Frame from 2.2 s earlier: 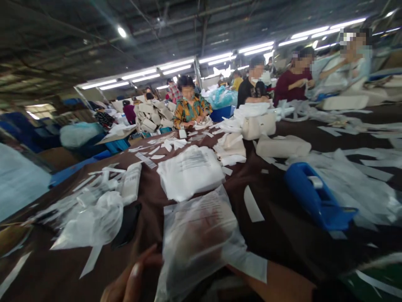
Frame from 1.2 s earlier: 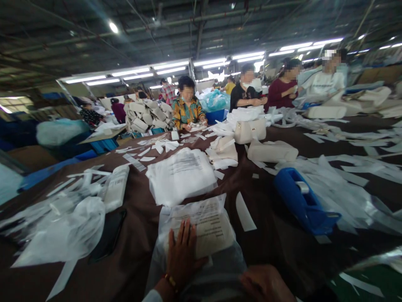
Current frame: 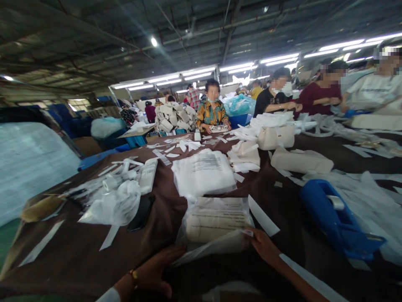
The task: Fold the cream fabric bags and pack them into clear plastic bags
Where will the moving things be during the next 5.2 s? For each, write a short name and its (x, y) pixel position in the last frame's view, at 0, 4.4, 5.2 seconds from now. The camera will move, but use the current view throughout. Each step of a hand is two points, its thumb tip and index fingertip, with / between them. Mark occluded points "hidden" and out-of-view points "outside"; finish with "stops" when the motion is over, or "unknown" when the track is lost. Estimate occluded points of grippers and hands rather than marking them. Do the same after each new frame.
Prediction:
cream fabric bag: (215, 225) (217, 245) (175, 249)
clear printed plastic bag: (214, 231) (217, 243) (173, 246)
white paper strip: (263, 216) hidden (253, 217)
right hand: (243, 232)/(242, 237) (243, 224)/(246, 218) (244, 205)/(243, 206)

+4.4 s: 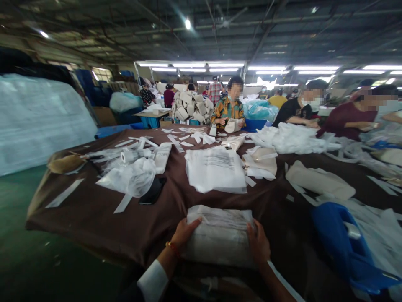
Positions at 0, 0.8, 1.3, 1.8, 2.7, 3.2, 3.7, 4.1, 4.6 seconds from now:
cream fabric bag: (219, 237) (185, 231) hidden hidden hidden hidden hidden hidden hidden
clear printed plastic bag: (219, 236) (183, 227) hidden hidden hidden hidden hidden hidden hidden
cream fabric bag with wrapped strap: (260, 163) (260, 163) (260, 163) (260, 163) (260, 168) (265, 169) (264, 175) (262, 182) (244, 211)
white paper strip: hidden (256, 222) (251, 215) stops
right hand: (249, 225)/(251, 221) (256, 209)/(252, 209) (262, 202)/(261, 195) (257, 155)/(252, 147) unknown

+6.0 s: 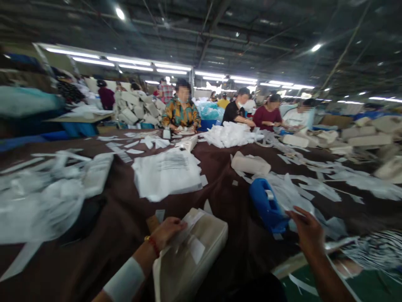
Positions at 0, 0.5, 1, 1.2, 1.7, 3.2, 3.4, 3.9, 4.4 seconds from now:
cream fabric bag with wrapped strap: (190, 254) (189, 255) (190, 256) (190, 256) (195, 265) (181, 246) stops
left hand: (189, 224)/(184, 231) (188, 227)/(182, 231) (184, 228)/(180, 229) (149, 242)/(148, 238) (159, 280)/(149, 278) (150, 247)/(151, 242) (149, 243)/(151, 242) stops

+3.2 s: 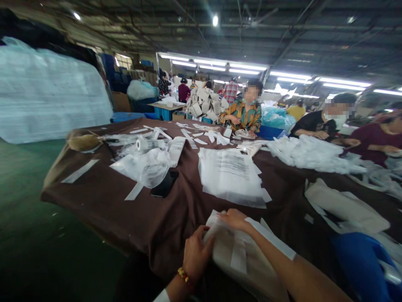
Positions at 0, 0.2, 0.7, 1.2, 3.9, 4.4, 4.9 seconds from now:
cream fabric bag with wrapped strap: (242, 256) (238, 251) (237, 250) (238, 251) hidden (241, 241) (260, 252)

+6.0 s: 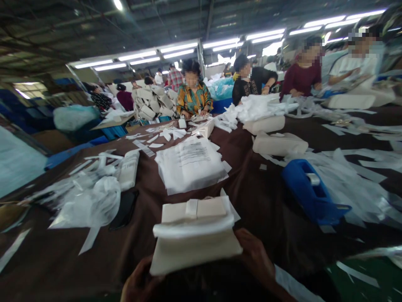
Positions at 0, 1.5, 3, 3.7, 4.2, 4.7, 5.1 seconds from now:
cream fabric bag with wrapped strap: (196, 237) (204, 240) (198, 238) (201, 229) (201, 230) (201, 234) (201, 236)
right hand: (232, 247)/(231, 254) (237, 224)/(232, 224) (179, 273)/(184, 246) (237, 234)/(229, 230) (223, 222)/(223, 229) (229, 234)/(227, 241) (238, 227)/(235, 231)

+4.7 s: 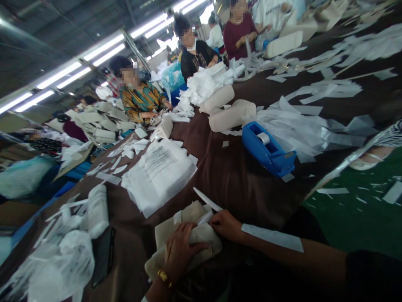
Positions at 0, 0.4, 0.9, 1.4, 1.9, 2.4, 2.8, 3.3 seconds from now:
cream fabric bag with wrapped strap: (183, 243) (183, 245) (182, 245) (175, 242) (179, 227) (177, 232) (173, 252) (186, 248)
white paper strip: (207, 200) (207, 203) (232, 147) (237, 145) stops
left hand: (208, 241)/(199, 226) (210, 224)/(206, 220) (209, 221)/(203, 221) (193, 211)/(190, 221) unknown
right hand: (212, 226)/(211, 234) (215, 217)/(215, 222) (229, 161)/(224, 169) (197, 239)/(202, 210) (213, 220)/(214, 219) (213, 221)/(211, 221) (192, 221)/(192, 208) (193, 221)/(203, 213)

